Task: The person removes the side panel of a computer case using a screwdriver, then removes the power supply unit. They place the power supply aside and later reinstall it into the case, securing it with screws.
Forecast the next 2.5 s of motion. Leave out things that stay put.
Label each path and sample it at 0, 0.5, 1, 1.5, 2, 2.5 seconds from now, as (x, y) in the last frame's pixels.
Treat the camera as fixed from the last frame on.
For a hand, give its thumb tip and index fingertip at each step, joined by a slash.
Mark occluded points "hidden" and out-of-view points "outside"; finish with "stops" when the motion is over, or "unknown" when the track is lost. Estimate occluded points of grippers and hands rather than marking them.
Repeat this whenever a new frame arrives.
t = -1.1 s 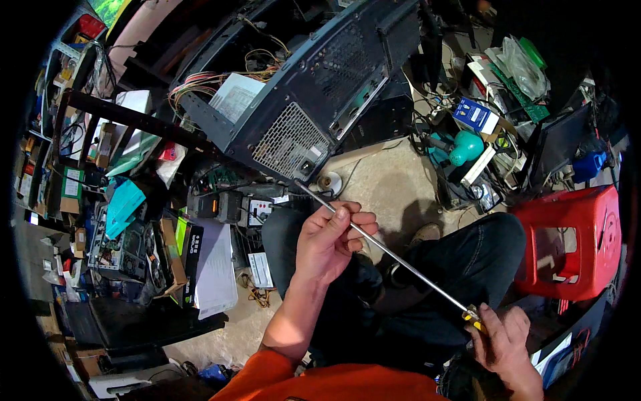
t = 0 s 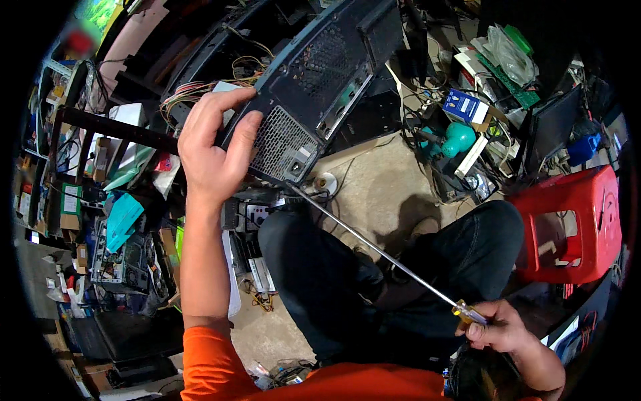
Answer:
long screwdriver with yellow handle: (391, 258) (410, 258) (501, 143) (446, 168) (466, 160) (599, 211)
silver metal I/O shield plate: (343, 101) (343, 101) (343, 101) (343, 101) (344, 100) (226, 0)
left hand: (257, 113)/(251, 94) (251, 121)/(245, 98) (303, 65)/(306, 70) (321, 85)/(331, 88) (326, 67)/(332, 75) (220, 7)/(232, 4)
right hand: (468, 329)/(464, 318) (491, 317)/(492, 307) (455, 118)/(444, 113) (377, 118)/(381, 113) (409, 111)/(406, 107) (563, 224)/(561, 222)

